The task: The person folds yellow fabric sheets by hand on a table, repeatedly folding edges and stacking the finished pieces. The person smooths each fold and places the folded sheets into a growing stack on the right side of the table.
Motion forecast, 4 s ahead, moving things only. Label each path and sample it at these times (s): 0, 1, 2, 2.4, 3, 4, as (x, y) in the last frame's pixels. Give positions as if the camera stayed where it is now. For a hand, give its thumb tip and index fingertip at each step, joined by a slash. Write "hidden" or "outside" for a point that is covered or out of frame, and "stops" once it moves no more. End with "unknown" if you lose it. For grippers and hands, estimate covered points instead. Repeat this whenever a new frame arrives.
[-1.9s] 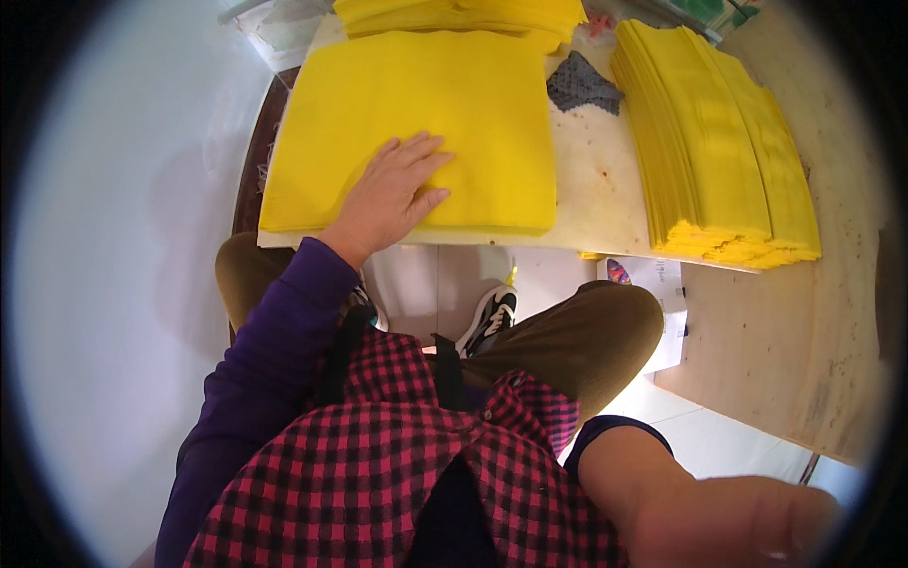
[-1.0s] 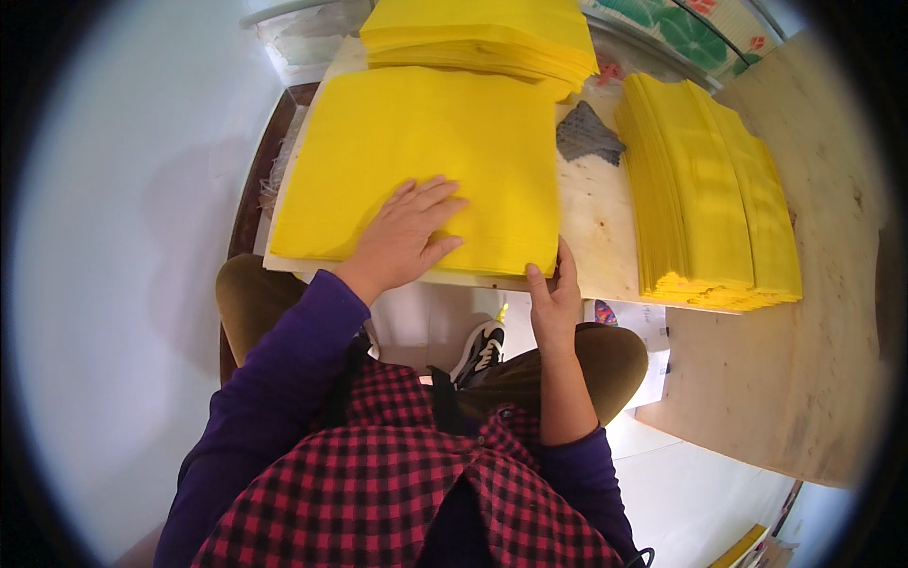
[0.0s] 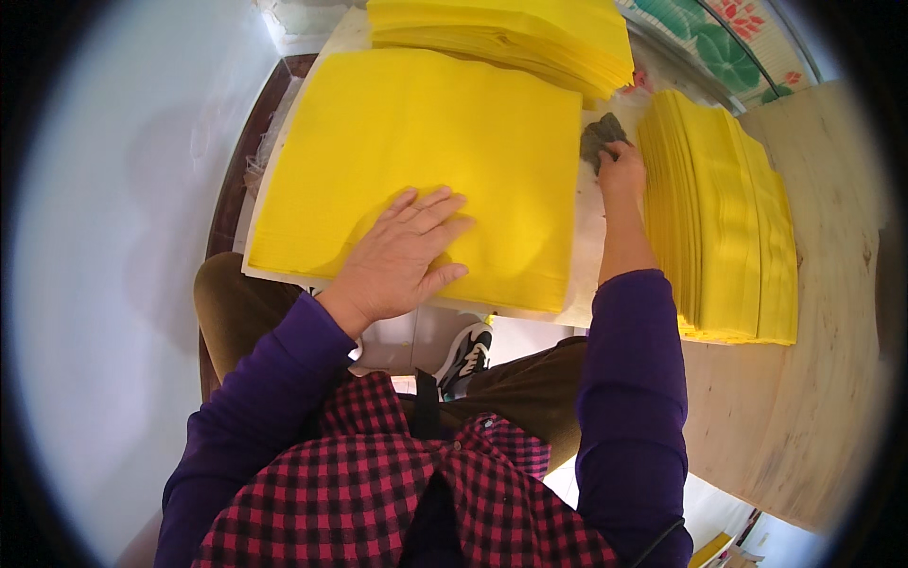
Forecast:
dark gray cloth: (602, 139) (605, 170) stops
left hand: (457, 268)/(466, 218) (462, 258)/(470, 216) (453, 272)/(461, 218) (457, 274)/(465, 222) (458, 276)/(464, 223) (461, 296)/(475, 228)
right hand: (599, 149)/(609, 146) (582, 247)/(580, 231) (531, 301)/(559, 244) (538, 304)/(558, 244) (538, 283)/(564, 240) (570, 281)/(554, 262)

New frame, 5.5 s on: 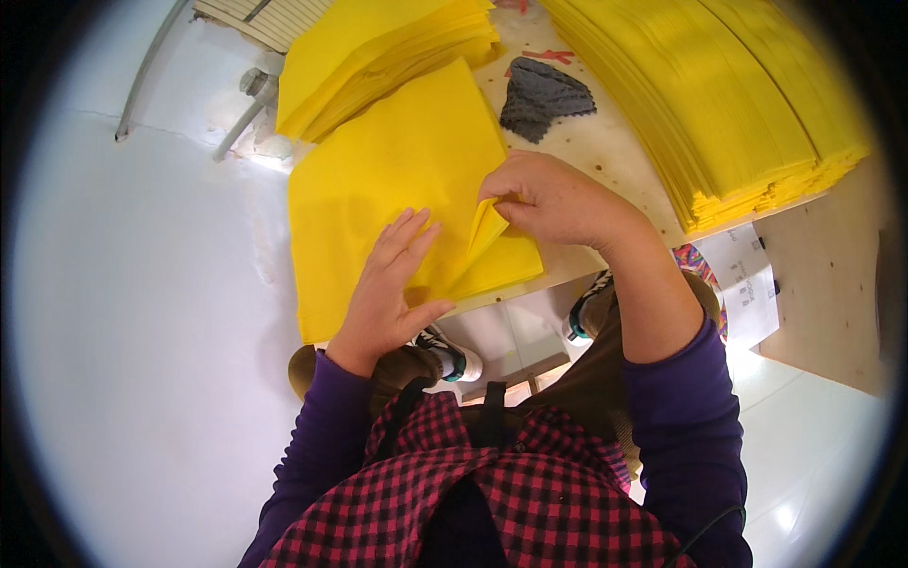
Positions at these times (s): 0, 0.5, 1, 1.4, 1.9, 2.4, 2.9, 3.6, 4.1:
left hand: (452, 302)/(435, 228) (450, 264)/(448, 216) (434, 252)/(430, 217) (425, 247)/(425, 222) (426, 244)/(427, 222) (427, 246)/(427, 221) (438, 255)/(440, 214) (454, 285)/(451, 218) (438, 271)/(450, 222)
right hand: (499, 208)/(499, 201) (480, 203)/(472, 192) (495, 160)/(494, 154) (543, 103)/(548, 93) (553, 126)/(551, 111) (531, 246)/(527, 230) (520, 231)/(523, 216) (506, 212)/(504, 202) (531, 201)/(515, 171)

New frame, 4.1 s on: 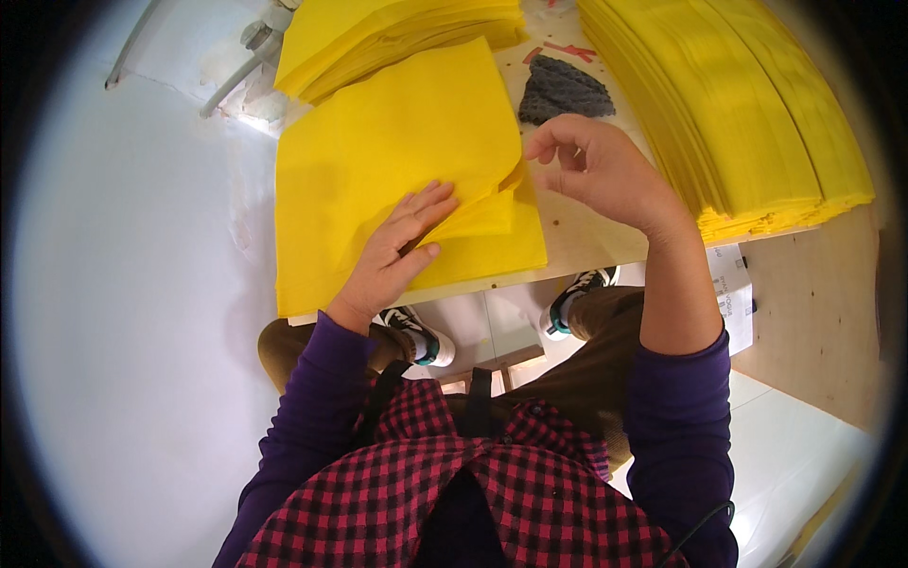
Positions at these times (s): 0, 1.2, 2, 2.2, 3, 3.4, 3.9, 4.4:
left hand: (436, 250)/(453, 201) (439, 237)/(445, 201) (434, 231)/(438, 201) (433, 231)/(437, 203) (448, 257)/(459, 204) (447, 250)/(456, 208) (440, 241)/(452, 214) (450, 260)/(466, 208)
right hand: (544, 189)/(531, 157) (551, 126)/(550, 118) (565, 156)/(562, 141) (547, 245)/(538, 221) (521, 215)/(528, 205) (509, 198)/(516, 186) (539, 197)/(530, 151) (536, 218)/(530, 125)

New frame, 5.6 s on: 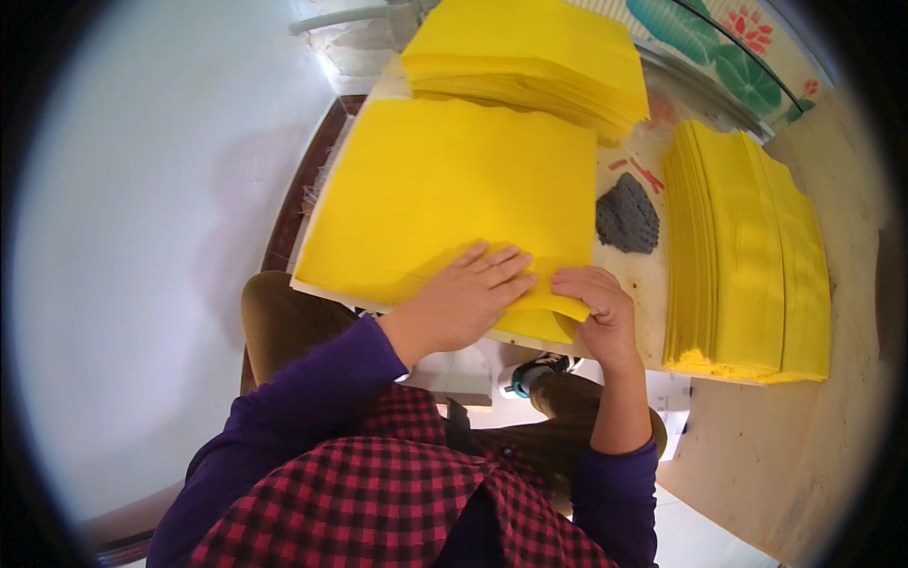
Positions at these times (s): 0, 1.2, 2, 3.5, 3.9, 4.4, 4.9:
left hand: (496, 304)/(526, 277) (435, 244)/(430, 234) (425, 254)/(435, 245) (422, 256)/(429, 242) (424, 272)/(441, 255) (420, 307)/(445, 259) (413, 277)/(442, 258)
right hand: (563, 307)/(556, 289) (607, 280)/(612, 272) (568, 315)/(574, 310) (567, 319)/(574, 312) (573, 301)/(586, 299) (575, 290)/(587, 288) (584, 286)/(594, 283)

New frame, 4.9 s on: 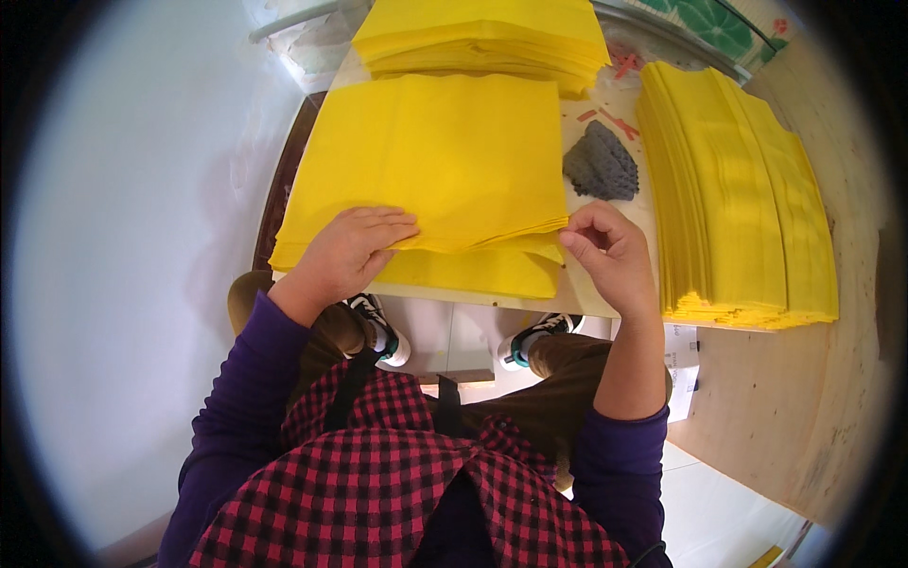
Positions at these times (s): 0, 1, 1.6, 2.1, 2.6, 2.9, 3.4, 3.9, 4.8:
bunch of yellow fabric sheets: (430, 163) (431, 166) (422, 164) (404, 178) (411, 168) (409, 171) (405, 172) (407, 165) (430, 156)
left hand: (385, 250)/(412, 228) (387, 248)/(411, 227) (290, 260)/(302, 220) (309, 241)/(295, 196) (306, 237)/(299, 191) (305, 238)/(299, 193) (304, 239)/(309, 223) (307, 224)/(311, 209) (303, 200)/(312, 203)
right hand: (560, 237)/(571, 232) (545, 258)/(533, 235) (544, 254)/(538, 241) (548, 261)/(552, 214) (535, 255)/(579, 190) (534, 249)/(575, 190) (549, 250)/(547, 235) (555, 239)/(555, 226) (613, 181)/(625, 172)

